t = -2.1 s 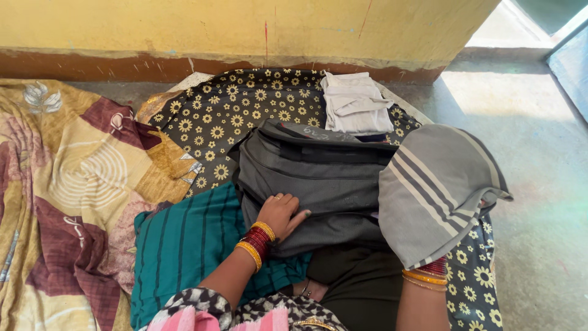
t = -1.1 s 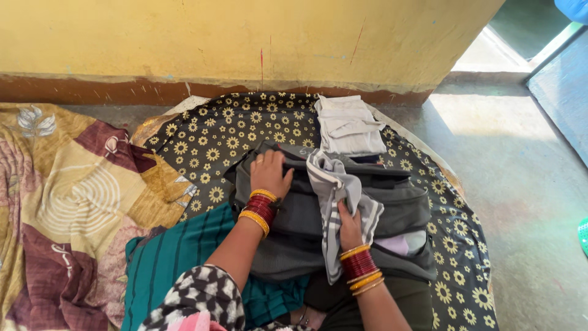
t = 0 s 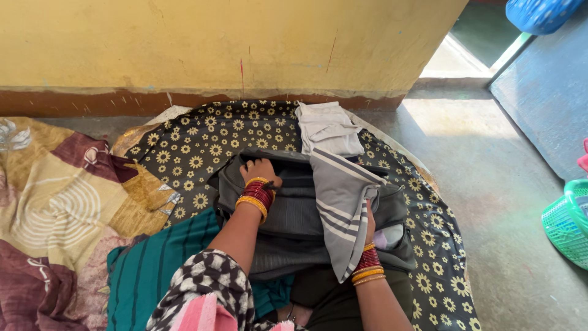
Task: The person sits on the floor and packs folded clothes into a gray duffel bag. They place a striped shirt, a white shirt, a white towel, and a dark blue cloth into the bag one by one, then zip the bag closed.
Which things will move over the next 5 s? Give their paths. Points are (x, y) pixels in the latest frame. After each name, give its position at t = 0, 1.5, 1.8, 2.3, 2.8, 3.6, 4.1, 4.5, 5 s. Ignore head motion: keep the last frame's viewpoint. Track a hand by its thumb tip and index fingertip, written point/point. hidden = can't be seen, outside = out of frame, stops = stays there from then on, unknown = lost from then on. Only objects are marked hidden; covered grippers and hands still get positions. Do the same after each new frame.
gray duffel bag: (308, 216) (298, 209) (299, 206) (305, 206) (302, 208) (311, 220) (307, 216) (304, 211) (303, 207)
gray striped shirt: (344, 207) (390, 207) (408, 205) (418, 186) (370, 196) (314, 208) (317, 195) (329, 206) (345, 170)
left hand: (274, 178)/(264, 166) (283, 223)/(292, 209) (311, 248)/(325, 236) (283, 286)/(295, 284) (261, 202)/(254, 181) (274, 165)/(267, 168) (268, 138)/(264, 136) (274, 117)/(271, 119) (277, 115)/(273, 113)
right hand: (371, 199)/(347, 187) (413, 211)/(397, 189) (426, 204)/(410, 181) (419, 190)/(404, 168) unknown

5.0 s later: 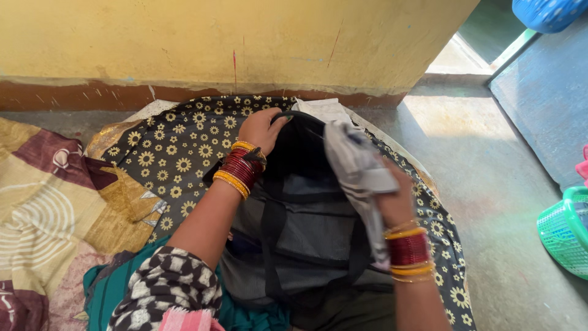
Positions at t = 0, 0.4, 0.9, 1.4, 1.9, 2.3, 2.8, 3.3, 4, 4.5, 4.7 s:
gray duffel bag: (312, 219) (312, 216) (312, 214) (315, 209) (315, 211) (318, 211) (320, 222) (317, 223) (319, 232) (321, 238) (327, 229)
gray striped shirt: (360, 179) (310, 167) (301, 174) (304, 169) (297, 164) (287, 149) (286, 176) hidden hidden hidden hidden
left hand: (286, 117)/(281, 114) (281, 121)/(278, 116) (279, 126)/(278, 123) (276, 132)/(275, 129) (279, 135)/(278, 132) (282, 131)/(282, 127) (269, 157)/(269, 155) (282, 187)/(271, 176) (276, 201)/(276, 190) (293, 226)/(280, 224) (294, 227)/(281, 225)
right hand: (368, 177)/(367, 165) (293, 170)/(272, 153) (312, 153)/(315, 158) (325, 164)/(327, 149) (278, 184)/(290, 151) (278, 154)/(290, 141) (299, 187)/(295, 171) (318, 183)/(320, 168) (328, 222)/(330, 214) (325, 255)/(337, 260) (336, 267)/(356, 278)

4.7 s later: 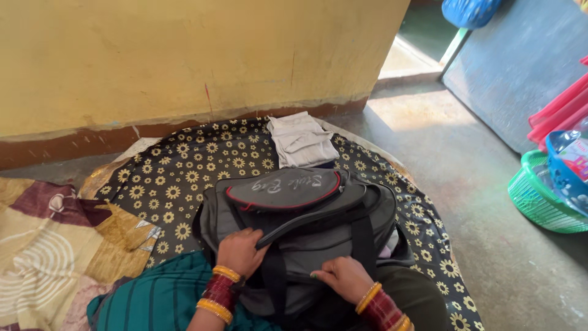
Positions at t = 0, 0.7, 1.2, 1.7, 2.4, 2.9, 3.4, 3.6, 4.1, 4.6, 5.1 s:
gray duffel bag: (299, 239) (293, 246) (280, 249) (295, 245) stops
white shirt: (305, 147) (305, 147) (305, 147) (305, 147) (300, 150) (300, 150) (290, 131) (287, 159) (287, 160) (285, 159) (291, 174)
left hand: (269, 243)/(257, 244) (300, 169)/(288, 165) (302, 189)/(290, 186) (293, 186)/(281, 178) (289, 181)/(281, 166) (288, 176)/(282, 170) (261, 159)/(281, 169) (253, 155)/(277, 149) (255, 150)/(276, 143) (254, 149)/(274, 141) (274, 156)/(288, 155)
right hand: (314, 274)/(334, 282) (298, 299)/(311, 306) (306, 181)/(311, 191) (306, 169)/(308, 169) (298, 177)/(300, 150) (302, 177)/(293, 163) (309, 151)/(308, 144) (296, 169)/(292, 170) (302, 152)/(305, 142) (299, 152)/(297, 166) (303, 171)/(302, 184)

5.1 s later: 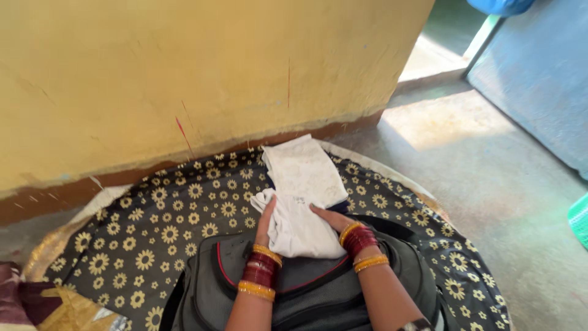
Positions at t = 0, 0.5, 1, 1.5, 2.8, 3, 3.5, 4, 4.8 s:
gray duffel bag: (308, 290) (308, 290) (308, 290) (308, 290) (315, 319) (314, 322) (313, 320) (306, 307) (307, 310)
white shirt: (299, 223) (294, 260) (298, 318) (315, 281) (412, 281) (412, 284) (413, 284) (459, 268) (338, 242)
left hand: (275, 198)/(293, 193) (271, 253)/(280, 246) (261, 295)/(281, 288) (271, 258)/(289, 254) (291, 249)/(285, 250) (291, 230)/(286, 227) (297, 272)/(289, 247) (309, 223)/(296, 215) (317, 217)/(303, 213)
right hand: (314, 207)/(314, 219) (310, 235)/(322, 225) (287, 317)/(312, 264) (293, 323)/(310, 268) (419, 293)/(406, 271) (420, 294)/(408, 274) (425, 296)/(408, 275) (494, 279)/(462, 246) (320, 219)/(318, 212)

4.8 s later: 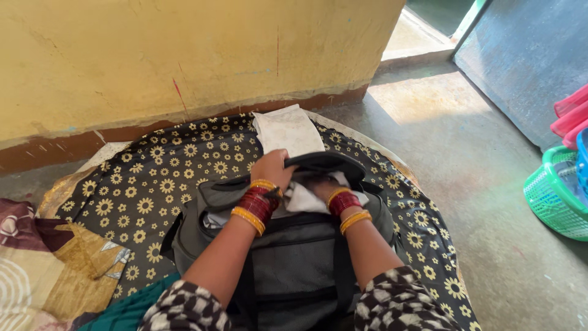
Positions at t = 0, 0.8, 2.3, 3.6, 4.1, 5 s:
gray duffel bag: (287, 248) (290, 259) (293, 259) (289, 251) stops
white shirt: (317, 195) (315, 212) (333, 203) (310, 202) (311, 206) (295, 213)
left hand: (297, 167)/(286, 163) (292, 216)/(283, 202) (299, 214)/(319, 195) (285, 205)/(306, 194) (276, 217)/(294, 203) (262, 231)/(257, 230)
right hand: (302, 176)/(302, 173) (324, 195)/(325, 185) (363, 214)/(354, 205) (323, 189)/(323, 185) (324, 184)/(326, 179) (335, 223)/(341, 205)

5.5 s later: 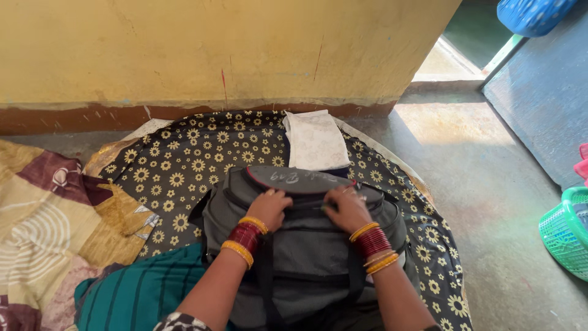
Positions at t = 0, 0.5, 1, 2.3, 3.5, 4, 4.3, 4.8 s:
white towel: (316, 141) (316, 141) (315, 143) (313, 140) (311, 243) (321, 240) (328, 238) (339, 222)
left hand: (282, 210)/(290, 202) (305, 182)/(299, 175) (306, 194)/(295, 179) (307, 195)/(296, 180) (266, 221)/(275, 214) (287, 243)/(291, 229) (297, 246)/(298, 234) (295, 288)/(288, 243)
right hand: (325, 204)/(329, 197) (309, 168)/(316, 173) (326, 171)/(332, 173) (321, 150)/(321, 153) (350, 263)/(346, 252) (287, 279)/(321, 223) (309, 260)/(326, 220) (336, 232)/(341, 221)

